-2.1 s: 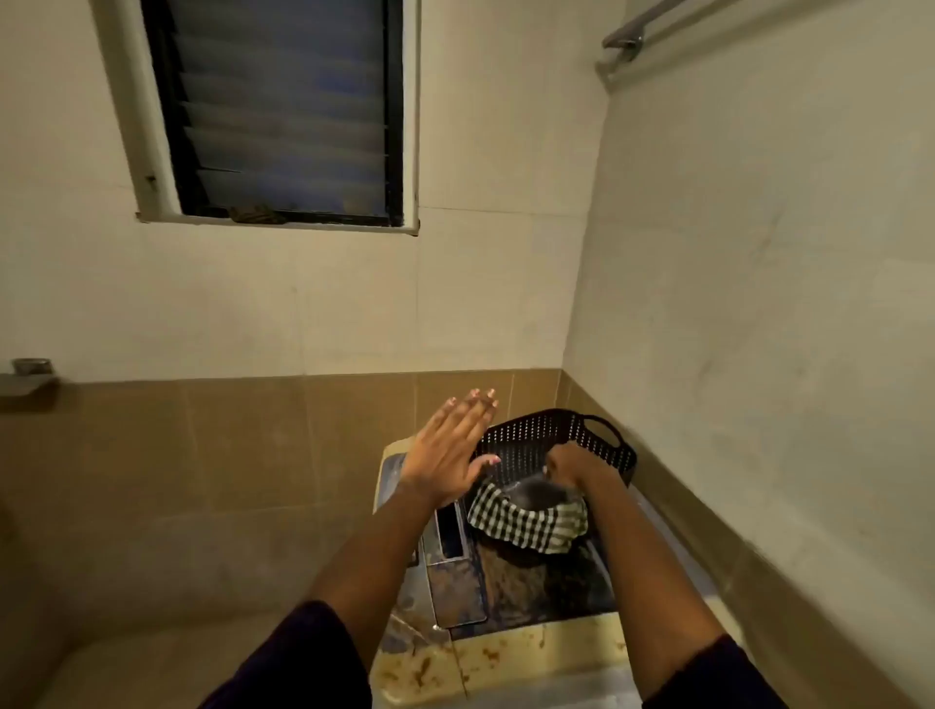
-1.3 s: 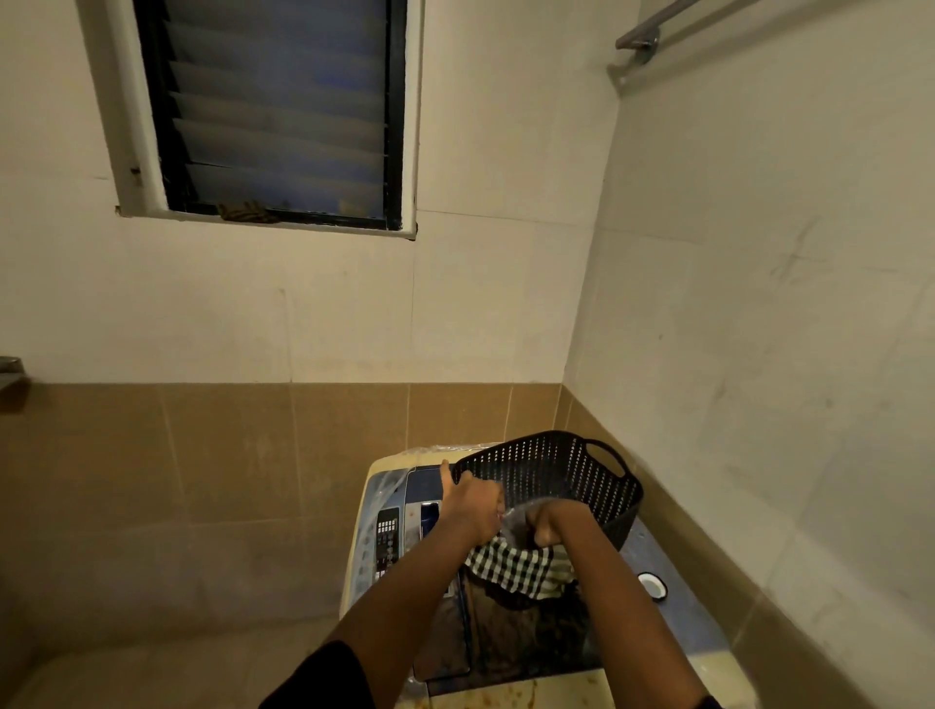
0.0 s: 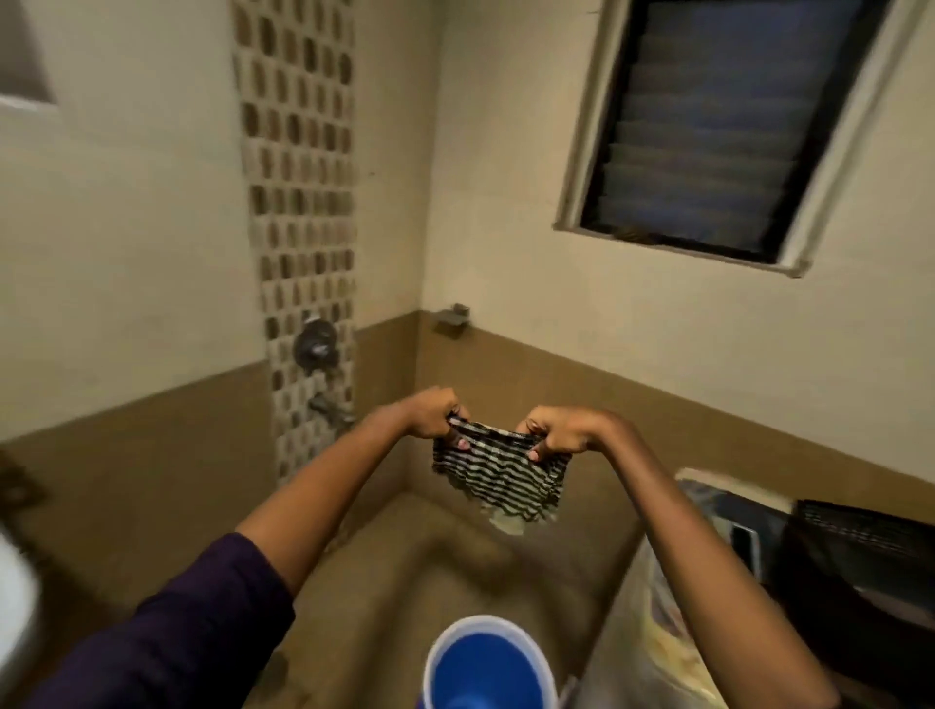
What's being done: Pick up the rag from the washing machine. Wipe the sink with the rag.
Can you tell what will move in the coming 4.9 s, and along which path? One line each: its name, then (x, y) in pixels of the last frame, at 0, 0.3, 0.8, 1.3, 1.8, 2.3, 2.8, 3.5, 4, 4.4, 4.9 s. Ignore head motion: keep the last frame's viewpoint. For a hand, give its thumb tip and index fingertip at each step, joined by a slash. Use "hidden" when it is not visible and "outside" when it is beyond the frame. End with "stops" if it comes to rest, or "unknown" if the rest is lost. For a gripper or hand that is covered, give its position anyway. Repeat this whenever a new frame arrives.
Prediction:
black and cream checkered rag: (501, 471) (220, 559) outside outside outside outside outside outside outside outside outside
left hand: (468, 447)/(454, 443) (184, 538)/(156, 542) outside outside outside outside outside outside outside outside outside
right hand: (530, 457)/(517, 462) (282, 508)/(264, 518) outside outside outside/(8, 548) outside outside outside outside outside outside

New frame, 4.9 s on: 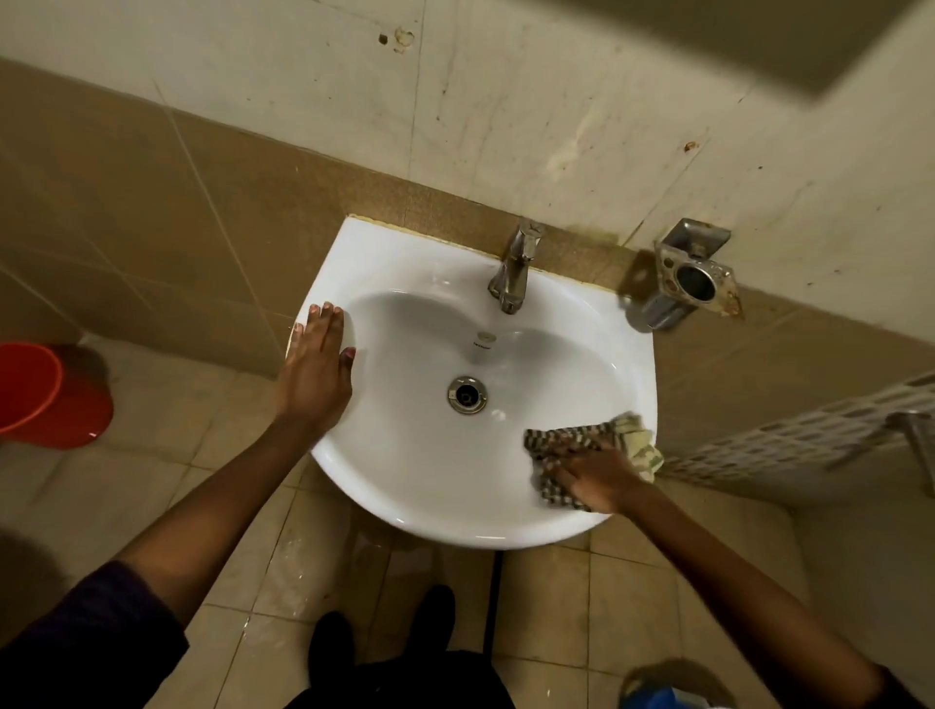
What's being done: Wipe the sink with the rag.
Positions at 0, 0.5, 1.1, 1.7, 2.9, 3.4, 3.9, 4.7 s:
black and cream checkered rag: (589, 456) (578, 473) (515, 375) (391, 393) hidden hidden (397, 456) (523, 376)
right hand: (551, 468)/(546, 458) (544, 493)/(529, 471) (493, 388)/(477, 376) (345, 401)/(350, 364) unknown

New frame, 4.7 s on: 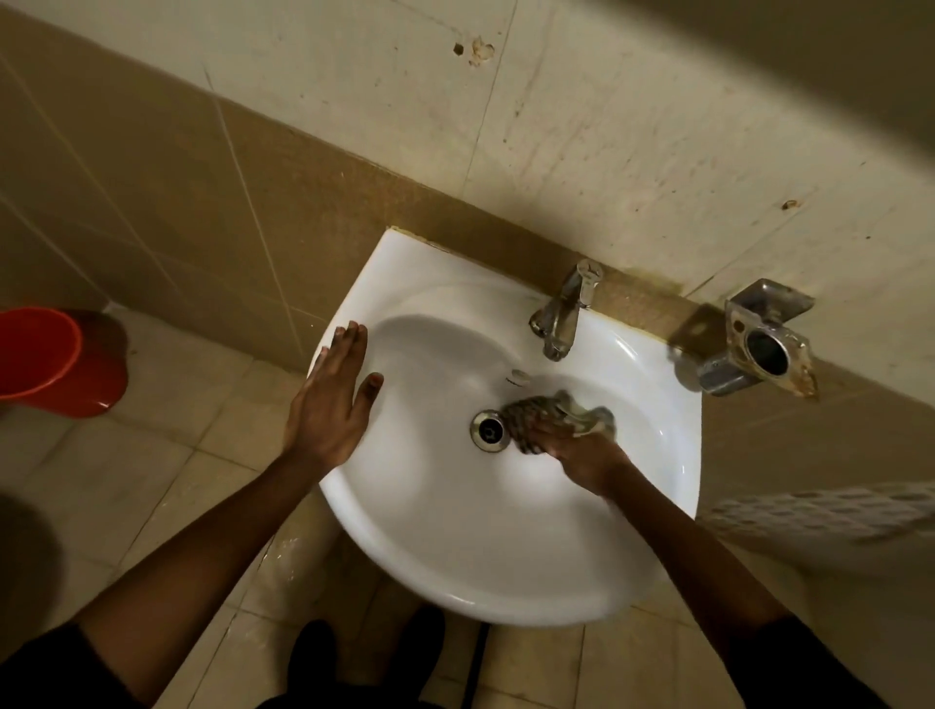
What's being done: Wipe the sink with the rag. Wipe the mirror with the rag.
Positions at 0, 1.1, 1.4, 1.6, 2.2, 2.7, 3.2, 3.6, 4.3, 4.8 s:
black and cream checkered rag: (555, 422) (651, 556) (644, 485) (652, 436) (676, 416) hidden hidden hidden hidden hidden
left hand: (377, 372)/(359, 323) (406, 400)/(397, 384) (606, 393)/(626, 437) (682, 364)/(687, 395) (779, 289)/(654, 319) unknown
right hand: (540, 453)/(536, 427) (676, 568)/(628, 542) (664, 477)/(715, 419) (613, 467)/(696, 377) (765, 350)/(752, 323) unknown

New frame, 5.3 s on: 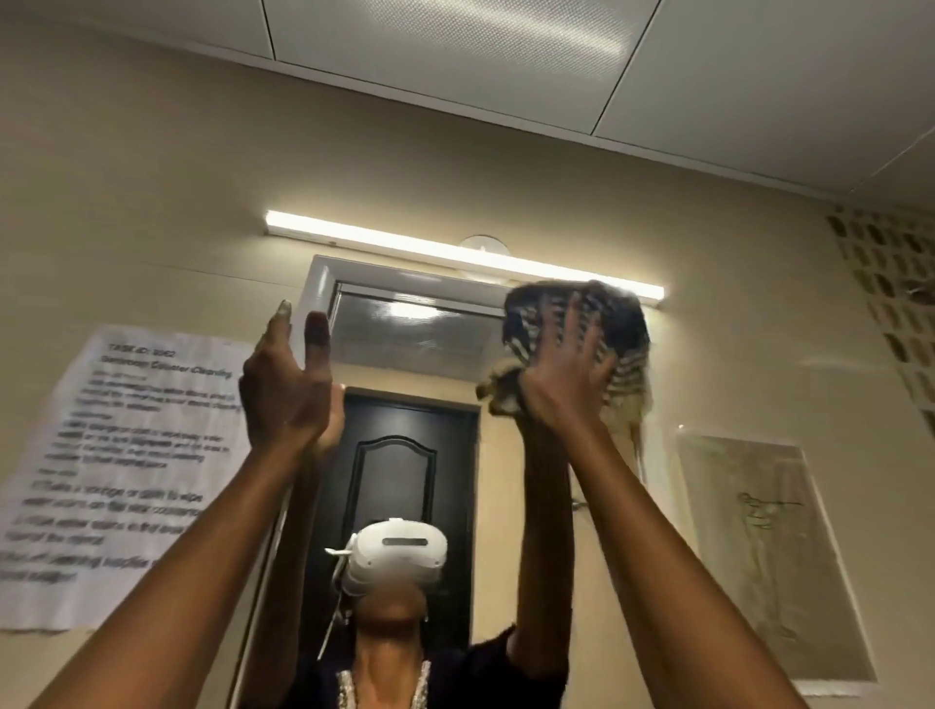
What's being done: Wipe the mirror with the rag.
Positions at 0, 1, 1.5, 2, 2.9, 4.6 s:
black and cream checkered rag: (570, 348) (289, 685) (463, 367) (514, 487) (575, 409) outside
left hand: (316, 313)/(284, 297) (277, 328)/(273, 315) (324, 382)/(289, 317) (356, 401)/(333, 335) (361, 406)/(336, 336) (366, 427)/(338, 385)
right hand: (518, 352)/(548, 290) outside/(200, 685) (413, 371)/(407, 325) (493, 496)/(466, 447) (536, 407)/(534, 357) outside

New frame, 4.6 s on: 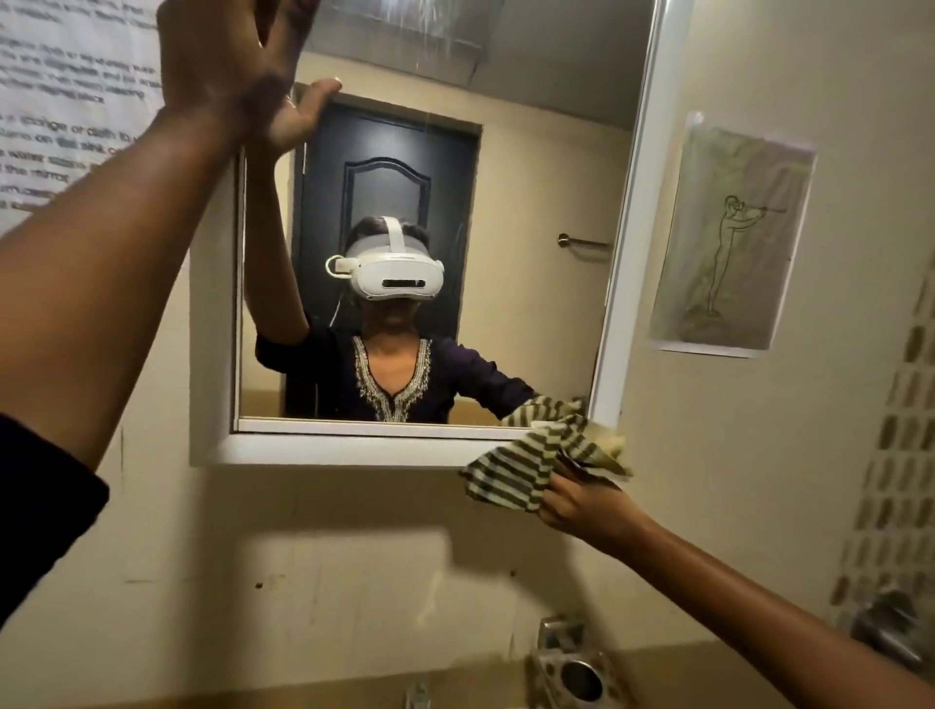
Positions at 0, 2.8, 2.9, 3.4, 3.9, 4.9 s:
black and cream checkered rag: (541, 458) (374, 365) (510, 262) (337, 135) outside (525, 385)
left hand: (330, 50)/outside (434, 127)/(416, 80) (310, 149)/(303, 106) (292, 293)/(195, 216) (281, 285)/(202, 215) (199, 401)/(186, 327)
right hand: (579, 497)/(549, 503) (360, 380)/(357, 355) (458, 262)/(458, 216) (304, 163)/(274, 118) outside (466, 365)/(496, 317)

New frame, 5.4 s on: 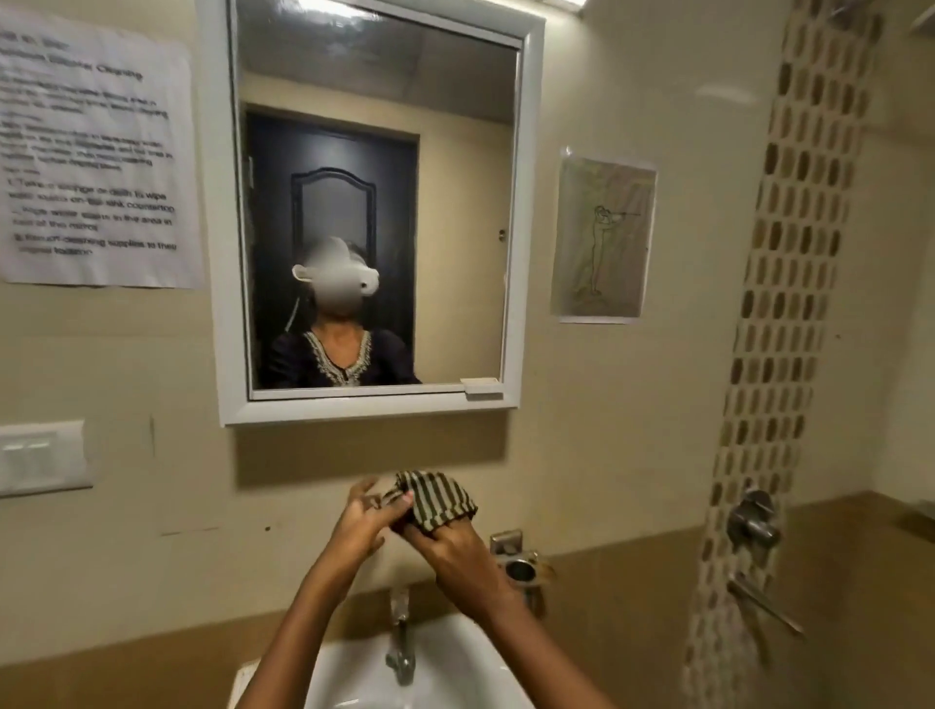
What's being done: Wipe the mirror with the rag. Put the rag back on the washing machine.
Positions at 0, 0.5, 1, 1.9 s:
black and cream checkered rag: (431, 500) (617, 658) outside hidden
left hand: (419, 494)/(396, 476) (630, 629)/(623, 601) outside unknown
right hand: (433, 554)/(396, 526) (605, 681)/(588, 616) outside unknown

